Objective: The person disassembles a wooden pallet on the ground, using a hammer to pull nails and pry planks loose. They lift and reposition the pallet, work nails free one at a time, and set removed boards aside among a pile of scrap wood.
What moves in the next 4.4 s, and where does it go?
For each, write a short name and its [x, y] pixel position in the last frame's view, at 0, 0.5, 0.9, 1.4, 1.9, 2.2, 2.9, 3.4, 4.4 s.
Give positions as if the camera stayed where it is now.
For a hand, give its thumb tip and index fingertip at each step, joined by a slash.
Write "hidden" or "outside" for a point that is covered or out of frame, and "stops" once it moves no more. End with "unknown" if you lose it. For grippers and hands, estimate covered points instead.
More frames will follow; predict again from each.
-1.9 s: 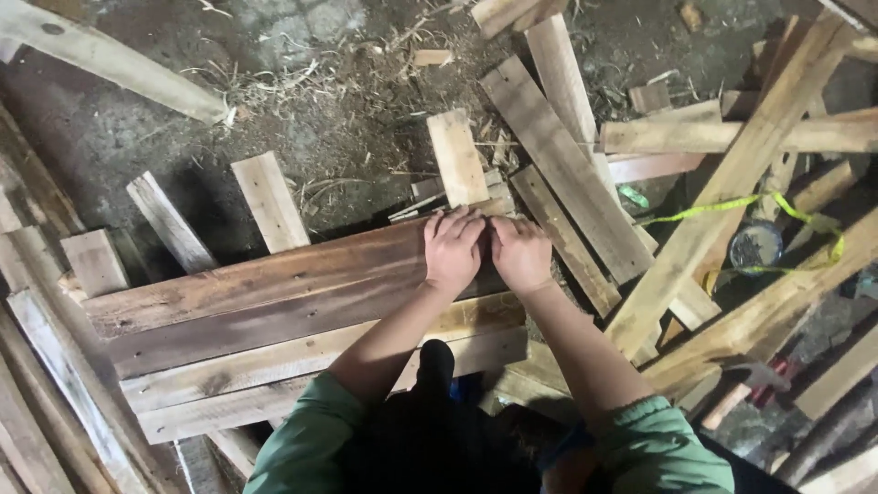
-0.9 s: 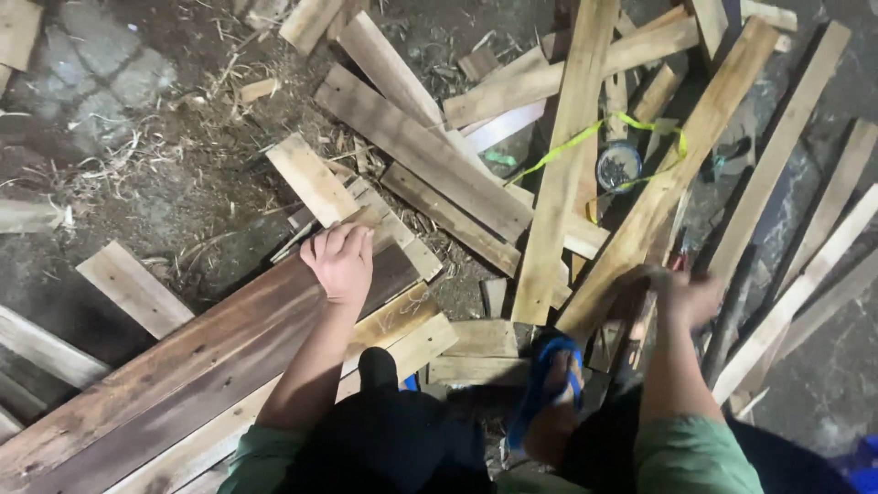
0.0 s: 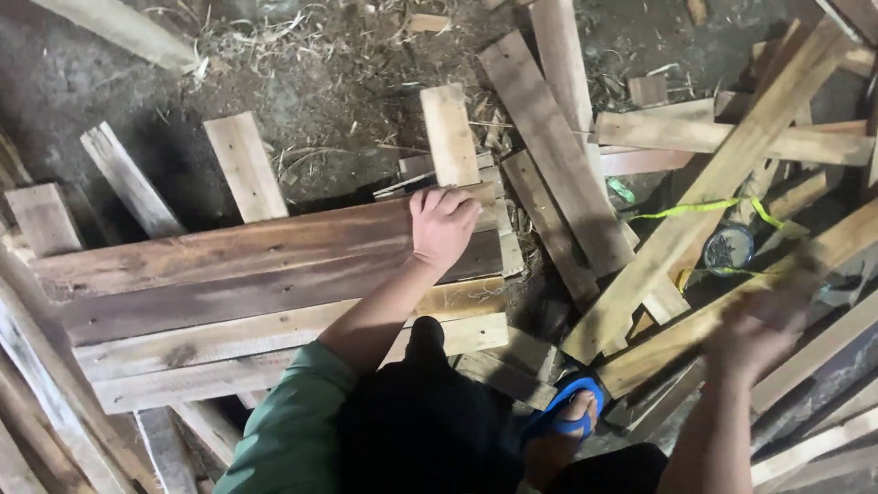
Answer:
claw hammer: [785, 291] [526, 239] [519, 235] [515, 231] [523, 234] [514, 233] [519, 232] [502, 228] [521, 241]
left hand: [476, 205]/[475, 205] [468, 205]/[467, 208] [467, 206]/[463, 206] [468, 203]/[463, 207] [457, 203]/[455, 212] [467, 206]/[459, 212] stops
right hand: [766, 289]/[813, 253] [513, 247]/[527, 249] [507, 252]/[528, 249] [504, 248]/[526, 238] [507, 247]/[527, 260] [497, 244]/[514, 247] [505, 235]/[517, 232] [489, 228]/[502, 236] [506, 248]/[515, 252]

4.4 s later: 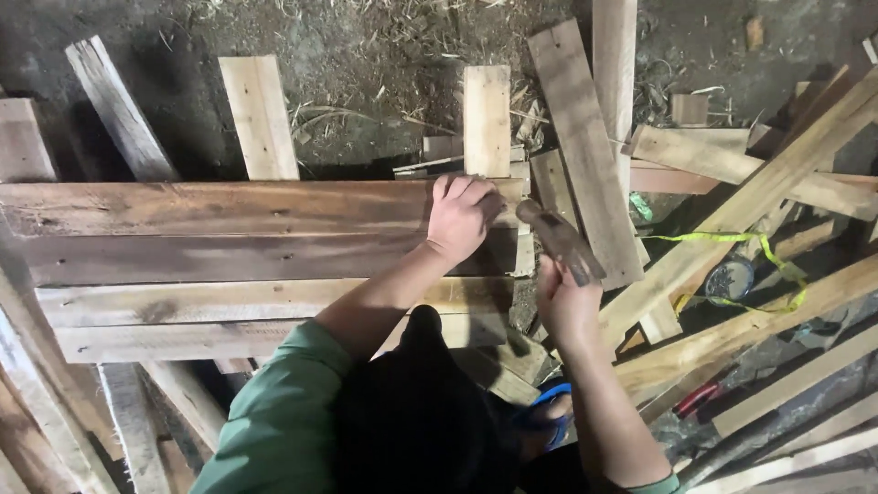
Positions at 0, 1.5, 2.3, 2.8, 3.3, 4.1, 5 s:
claw hammer: [560, 247] [559, 237] [537, 236] [572, 247] [539, 238] [542, 229] [572, 235]
left hand: [504, 200]/[498, 203] [501, 197]/[493, 197] [504, 201]/[500, 198] [501, 204]/[495, 203] [504, 198]/[499, 201] [501, 198]/[497, 197] [485, 200]/[489, 191]
right hand: [539, 251]/[544, 255] [537, 242]/[549, 237] [516, 240]/[539, 242] [560, 249]/[548, 225] [521, 252]/[538, 251] [524, 245]/[540, 258] [546, 241]/[563, 242]

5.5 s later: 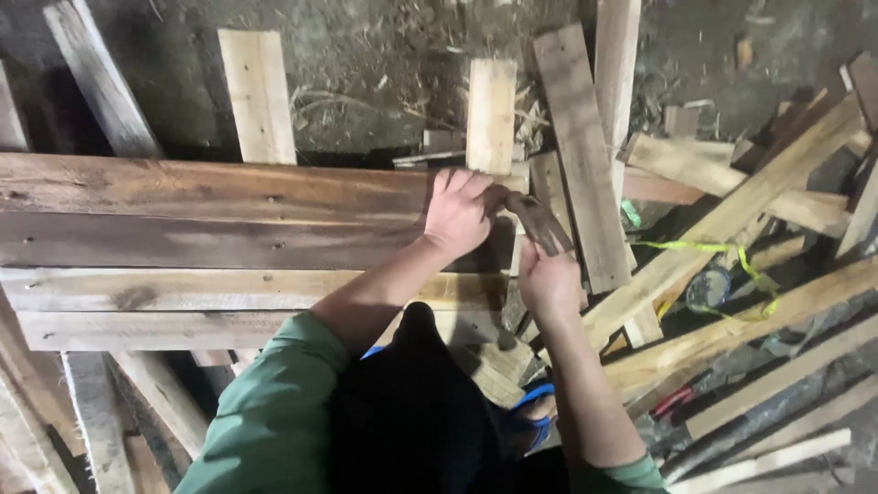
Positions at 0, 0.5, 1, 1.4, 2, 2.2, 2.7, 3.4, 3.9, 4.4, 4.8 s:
claw hammer: [538, 228] [618, 250] [617, 282] [599, 276] [581, 277] [585, 271] [602, 283] [623, 296] [668, 471] outside outside
wooden pallet panel: [254, 250] [254, 250] [254, 250] [254, 250] [277, 254] [286, 252] [292, 249] [315, 257] [343, 274] [359, 310] [342, 311]
left hand: [498, 198]/[500, 197] [483, 208]/[493, 189] [480, 187]/[477, 172] [487, 183]/[467, 182] [490, 178]/[470, 182] [499, 177]/[477, 180] [518, 178]/[490, 186] [527, 197]/[501, 193] [559, 217]/[531, 203] [510, 243]/[507, 235] [18, 226]/[20, 230]
right hand: [519, 240]/[534, 258] [591, 267]/[600, 265] [602, 287]/[620, 281] [585, 293]/[613, 274] [570, 292]/[595, 274] [581, 281]/[597, 271] [523, 265]/[521, 258] [601, 306]/[616, 316] [649, 459]/[651, 476] [677, 419]/[694, 426] [594, 311]/[600, 310]

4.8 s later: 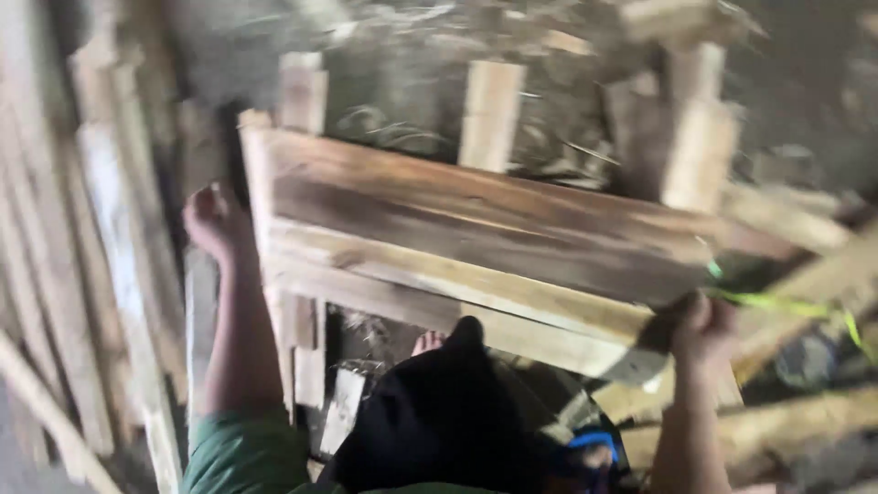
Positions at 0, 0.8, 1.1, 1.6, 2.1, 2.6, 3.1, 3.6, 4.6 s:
wooden pallet panel: [480, 261] [432, 248] [457, 246] [486, 243] [502, 237] stops
long golden wooden plank: [768, 425] [768, 425] [768, 425] [768, 425] [768, 425] [768, 425] [768, 425] outside outside
yellow measuring tape: [809, 310] [809, 310] [809, 310] [809, 310] [809, 310] [819, 285] [839, 301] [874, 305] [874, 305]
left hand: [224, 189]/[221, 193] [228, 214]/[241, 226] [239, 215]/[256, 222] [271, 193]/[285, 201] [248, 188]/[259, 192] [248, 183]/[257, 190] [255, 187]/[261, 196] [277, 181]/[280, 192] [307, 185]/[306, 184]
right hand: [702, 298]/[706, 299] [679, 269]/[675, 276] [743, 275]/[739, 282] [736, 285]/[743, 287] [761, 304]/[777, 307] [778, 292]/[779, 285] [827, 389]/[860, 361] [797, 437]/[815, 454] outside

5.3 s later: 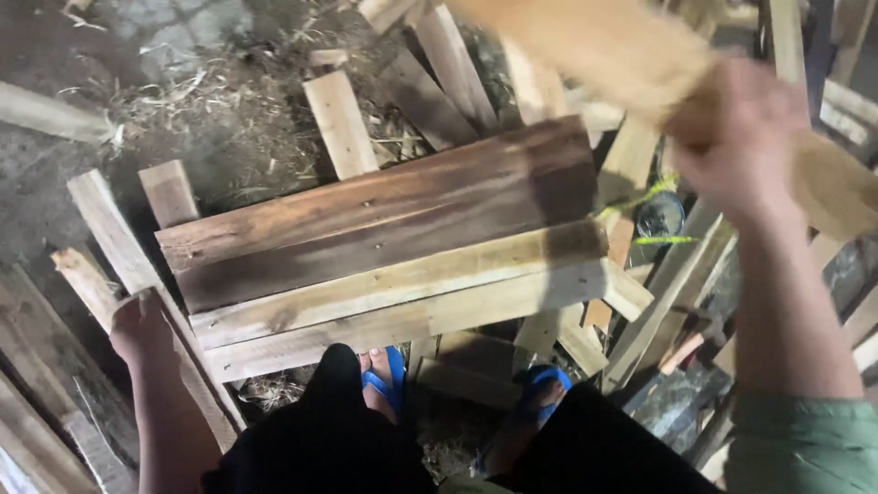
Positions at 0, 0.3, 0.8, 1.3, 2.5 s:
long golden wooden plank: [672, 85] [387, 129] [347, 149] [354, 158] [369, 148]
left hand: [145, 295]/[148, 300] [113, 305]/[142, 302] [94, 298]/[109, 305] [126, 273]/[135, 278] [153, 241]/[141, 245]
right hand: [696, 140]/[706, 61] [459, 146]/[407, 85] [400, 170]/[348, 118] [414, 140]/[409, 86] [582, 99]/[587, 97]

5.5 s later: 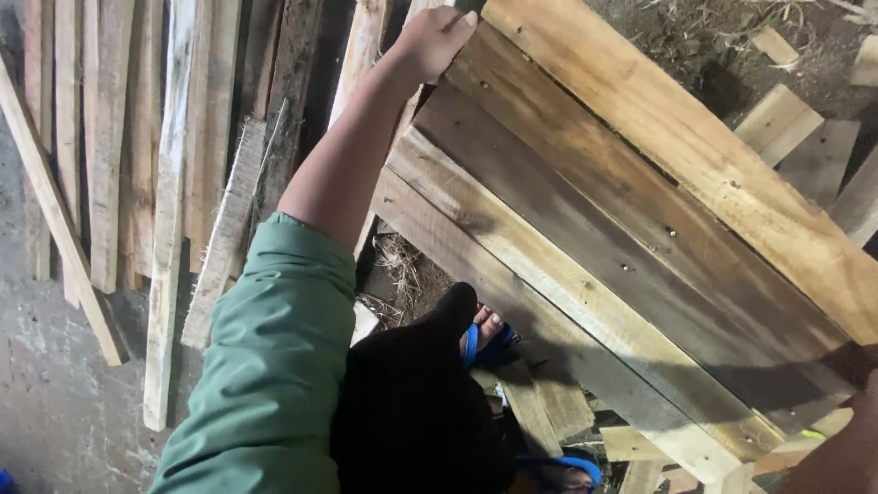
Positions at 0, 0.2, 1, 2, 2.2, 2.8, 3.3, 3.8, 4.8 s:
long golden wooden plank: [700, 162] [705, 163] [727, 167] [747, 214] [742, 211] [742, 203] [737, 200] [748, 207] [748, 211]
left hand: [470, 21]/[464, 39] [454, 53]/[444, 75] [484, 13]/[475, 20] [539, 10]/[527, 23] [531, 7]/[524, 16] [527, 12]/[511, 23] [525, 15]/[506, 23] [553, 19]/[532, 20] [552, 18]/[542, 25]

